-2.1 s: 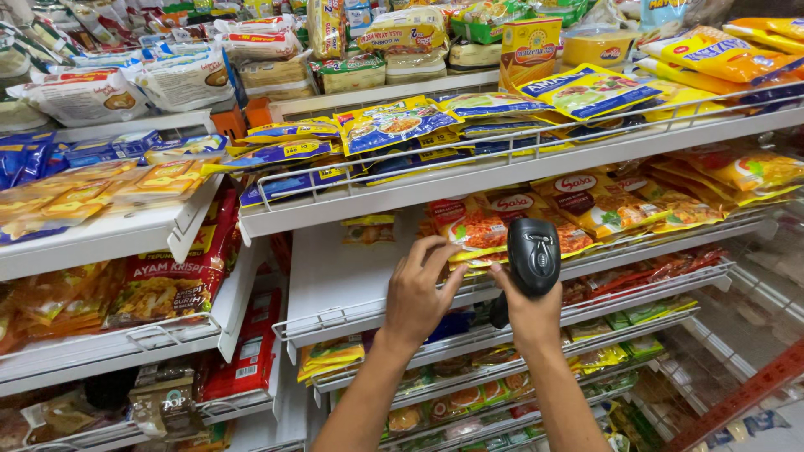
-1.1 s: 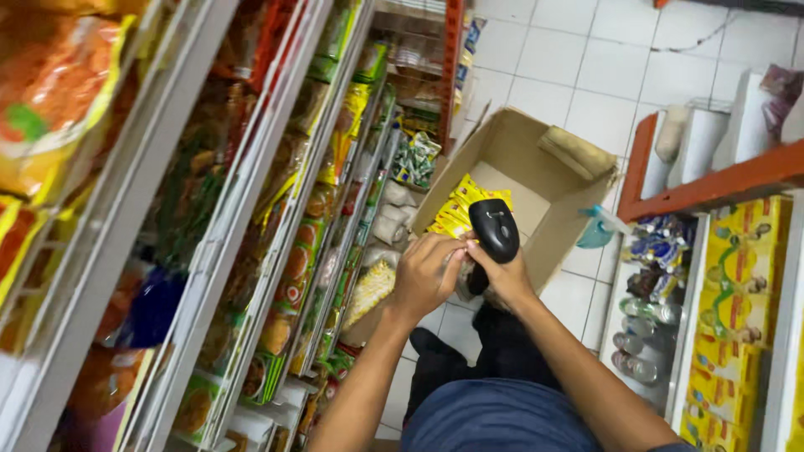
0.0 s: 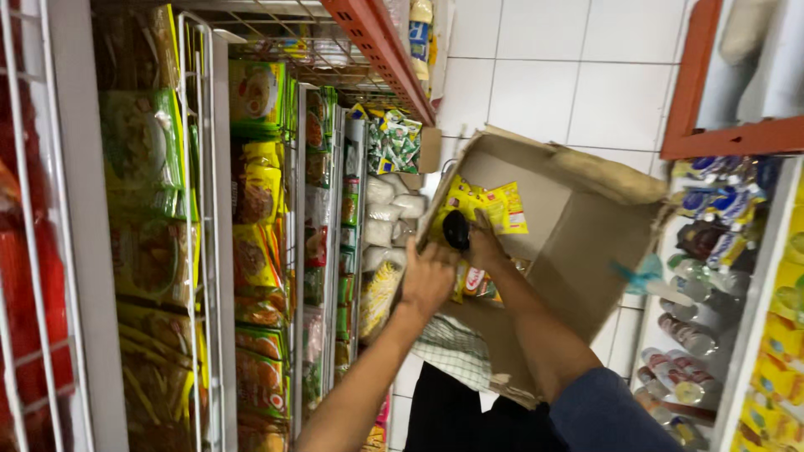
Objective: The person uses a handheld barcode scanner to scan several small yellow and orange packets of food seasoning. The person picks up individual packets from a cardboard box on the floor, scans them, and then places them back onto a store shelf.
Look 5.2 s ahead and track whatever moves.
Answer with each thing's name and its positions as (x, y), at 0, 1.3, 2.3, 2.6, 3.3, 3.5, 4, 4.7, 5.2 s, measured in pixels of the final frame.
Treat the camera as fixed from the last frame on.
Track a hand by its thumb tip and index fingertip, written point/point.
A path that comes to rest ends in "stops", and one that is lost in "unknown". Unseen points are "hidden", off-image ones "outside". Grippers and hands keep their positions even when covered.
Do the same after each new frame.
black handheld barcode scanner: (456, 231) (555, 276) (600, 352) (623, 361) (614, 342) (595, 360) (526, 427) (524, 445) outside
yellow and orange Sasa seasoning packet: (477, 282) (471, 271) (498, 314) (513, 322) (522, 316) (509, 329) (462, 369) (446, 386) (418, 373)
left hand: (450, 267)/(451, 260) (475, 283)/(475, 266) (494, 353)/(505, 344) (505, 361)/(522, 352) (550, 395)/(529, 355) (537, 410)/(509, 369) (475, 436)/(472, 404) outside/(450, 450) outside/(418, 431)
right hand: (456, 245)/(449, 227) (525, 303)/(528, 281) (540, 364)/(562, 348) (562, 373)/(584, 355) (579, 368)/(585, 347) (567, 395)/(570, 367) outside/(505, 436) outside/(501, 450) outside

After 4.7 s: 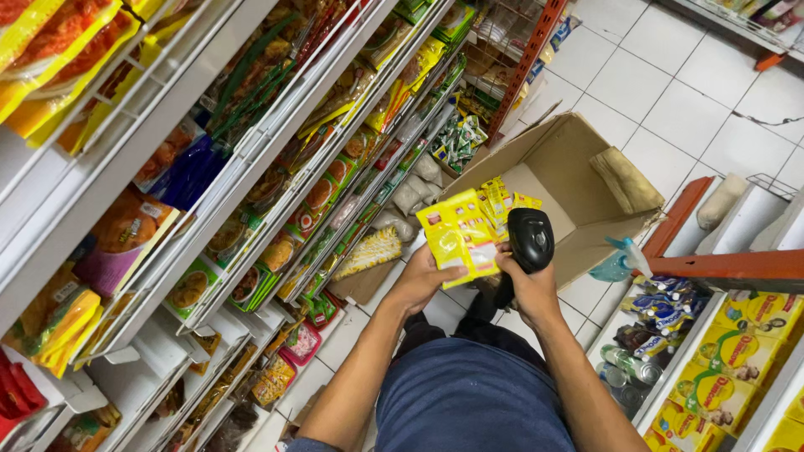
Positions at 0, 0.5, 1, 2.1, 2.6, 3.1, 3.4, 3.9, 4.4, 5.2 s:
black handheld barcode scanner: (530, 240) (486, 284) (503, 239) (489, 247) (522, 236) (504, 256) (505, 244) (480, 250) (453, 241) (446, 181)
yellow and orange Sasa seasoning packet: (460, 237) (446, 213) (415, 239) (447, 237) (468, 257) (450, 264) (452, 246) (419, 240) (401, 214) (360, 202)
white checkered cloth: hidden hidden (464, 250) (469, 262) (500, 282) (479, 305) (492, 229) (453, 258) (455, 262) (459, 273)
left hand: (463, 271)/(462, 239) (445, 231)/(446, 214) (412, 245)/(409, 230) (459, 242)/(461, 225) (453, 244)/(462, 231) (431, 249)/(442, 245) (428, 237)/(436, 232) (405, 239)/(412, 236) (389, 234)/(392, 217) (351, 235)/(339, 218)
right hand: (499, 261)/(505, 248) (471, 311)/(481, 304) (484, 261)/(495, 250) (468, 266)/(477, 248) (504, 267)/(500, 232) (487, 282)/(492, 259) (497, 256)/(500, 236) (478, 271)/(480, 248) (435, 271)/(433, 242) (414, 223)/(418, 198)

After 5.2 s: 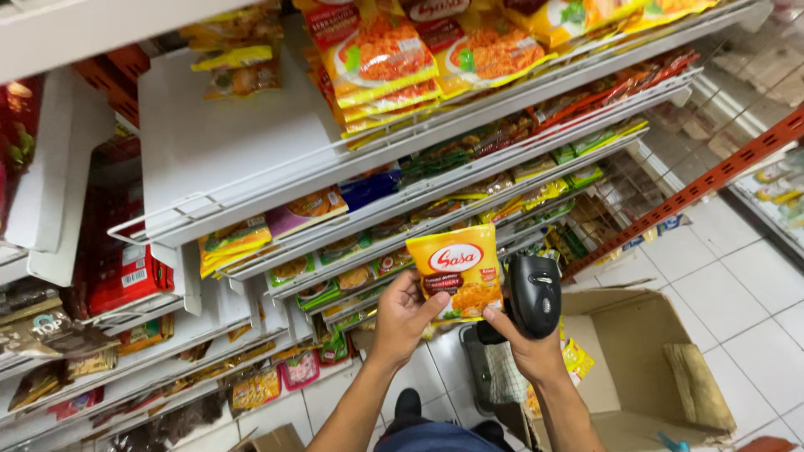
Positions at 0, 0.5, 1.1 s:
black handheld barcode scanner: (533, 295) (524, 275) (421, 198)
yellow and orange Sasa seasoning packet: (459, 272) (429, 250) (288, 183)
left hand: (444, 293)/(438, 275) (407, 274)/(381, 244) (281, 264)/(245, 235)
right hand: (488, 314)/(501, 296) (471, 293)/(489, 271) (362, 224)/(378, 194)

